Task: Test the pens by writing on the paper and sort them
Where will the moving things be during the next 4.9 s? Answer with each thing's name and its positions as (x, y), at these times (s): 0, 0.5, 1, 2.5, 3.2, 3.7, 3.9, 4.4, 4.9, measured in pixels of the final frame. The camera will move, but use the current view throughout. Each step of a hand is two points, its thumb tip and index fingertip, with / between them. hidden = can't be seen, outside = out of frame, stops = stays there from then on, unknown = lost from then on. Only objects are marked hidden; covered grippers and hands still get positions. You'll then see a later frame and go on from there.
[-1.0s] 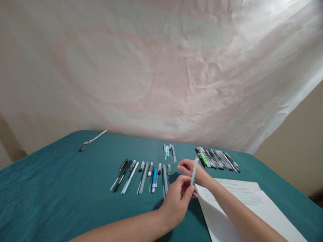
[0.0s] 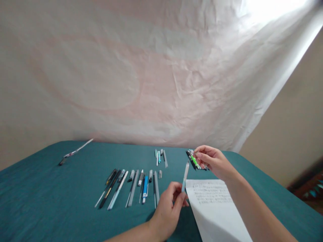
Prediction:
right hand: (196, 155)/(193, 155) (194, 157)/(189, 157) (191, 162)/(189, 164) (186, 160)/(183, 164) (186, 159)/(185, 164) (187, 159)/(182, 163) (187, 160)/(181, 163) (188, 157)/(181, 160) (188, 158)/(181, 160)

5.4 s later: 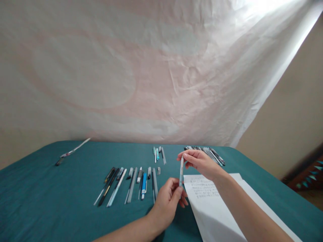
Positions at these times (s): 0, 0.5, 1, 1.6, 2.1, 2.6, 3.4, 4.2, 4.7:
light blue and white pen: (182, 172) (181, 173) (181, 173) (173, 154) (180, 138) (252, 178) (272, 191) stops
left hand: (184, 187)/(185, 186) (184, 187)/(185, 187) (183, 187)/(185, 186) (184, 184)/(181, 173) (207, 217)/(209, 203) (201, 220)/(205, 207) (203, 221)/(205, 206) stops
right hand: (184, 155)/(179, 158) (183, 156)/(180, 160) (181, 156)/(179, 161) (174, 153)/(169, 148) (178, 136)/(175, 133) (236, 172)/(233, 174) (254, 188)/(257, 194) stops

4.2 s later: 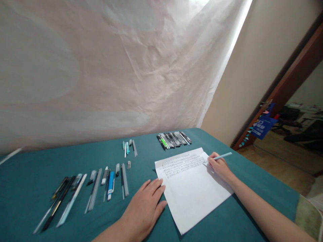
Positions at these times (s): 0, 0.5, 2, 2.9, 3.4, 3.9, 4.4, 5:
light blue and white pen: (219, 157) (219, 158) (135, 172) (128, 194) (129, 192) (123, 194) (92, 189) (150, 142)
clear pen cap: (129, 165) (129, 165) hidden (129, 159) (135, 162) (137, 165) (130, 158) (155, 134)
left hand: (167, 204)/(170, 188) (166, 204)/(169, 188) (130, 171)/(129, 171) (125, 161)/(125, 155) (131, 163)/(132, 159) (133, 167)/(134, 163) (126, 159)/(124, 156) (146, 189)/(147, 180)
right hand: (210, 159)/(211, 163) (209, 160)/(211, 163) (149, 162)/(143, 164) (146, 187)/(140, 184) (146, 187)/(140, 184) (145, 187)/(134, 186) (148, 170)/(143, 164) (157, 142)/(159, 145)

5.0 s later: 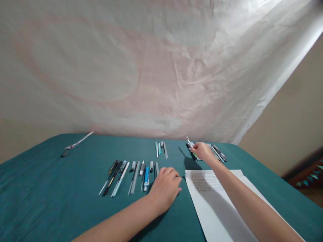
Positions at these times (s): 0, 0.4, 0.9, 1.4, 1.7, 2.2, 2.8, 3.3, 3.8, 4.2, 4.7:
translucent gray pen barrel: (166, 151) (166, 151) (166, 151) (170, 150) (170, 151) (170, 157) (164, 160) (149, 157) (153, 160) (151, 162) (148, 161)
thin black ink refill: hidden hidden hidden hidden hidden (170, 156) (187, 153) (181, 161) (179, 162) (174, 161) hidden
left hand: (182, 191)/(184, 183) (186, 196)/(185, 192) (187, 201)/(186, 199) (188, 209)/(186, 207) (185, 200)/(183, 199) (174, 167)/(170, 164) (171, 164)/(171, 164) (159, 156)/(158, 157) (164, 161)/(162, 162) stops
right hand: (192, 149)/(193, 152) (191, 152)/(191, 150) (166, 151)/(169, 146) (170, 154)/(170, 150) (171, 154)/(171, 155) (169, 162)/(170, 162) (186, 151)/(186, 154) (184, 163)/(185, 168) (182, 162)/(181, 166) (177, 145)/(174, 153) (162, 148)/(160, 147)

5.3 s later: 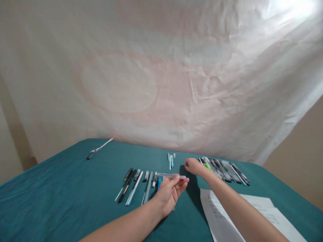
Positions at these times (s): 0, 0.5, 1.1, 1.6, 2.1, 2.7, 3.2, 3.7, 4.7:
left hand: (180, 176)/(178, 176) (183, 178)/(181, 178) (185, 180)/(183, 178) (186, 180)/(183, 178) (184, 178)/(182, 178) (185, 178)/(183, 178) (186, 179)/(184, 179) stops
right hand: (187, 167)/(186, 167) (197, 184)/(195, 182) (196, 185)/(194, 184) (193, 183)/(192, 183) (194, 183)/(190, 182) (192, 183)/(191, 183) (193, 179)/(193, 191) (192, 182)/(192, 189) (192, 182)/(191, 191)

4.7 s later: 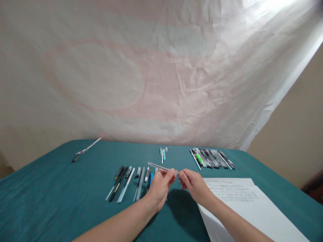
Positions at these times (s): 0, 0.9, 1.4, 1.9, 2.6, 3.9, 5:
translucent gray pen barrel: (163, 168) (162, 169) (162, 170) (163, 169) (164, 168) (163, 170) (192, 173)
small black pen tip: (179, 173) (179, 173) (179, 174) (179, 174) (179, 173) (180, 172) (194, 190)
left hand: (174, 170)/(173, 173) (174, 169)/(173, 171) (175, 170)/(172, 173) (174, 170)/(173, 172) (175, 170)/(174, 172) (175, 171)/(173, 171) (193, 182)/(199, 191)
right hand: (181, 173)/(180, 182) (180, 176)/(179, 178) (181, 178)/(178, 176) (179, 175)/(178, 180) (181, 173)/(181, 183) (181, 175)/(182, 177) (192, 172)/(182, 163)

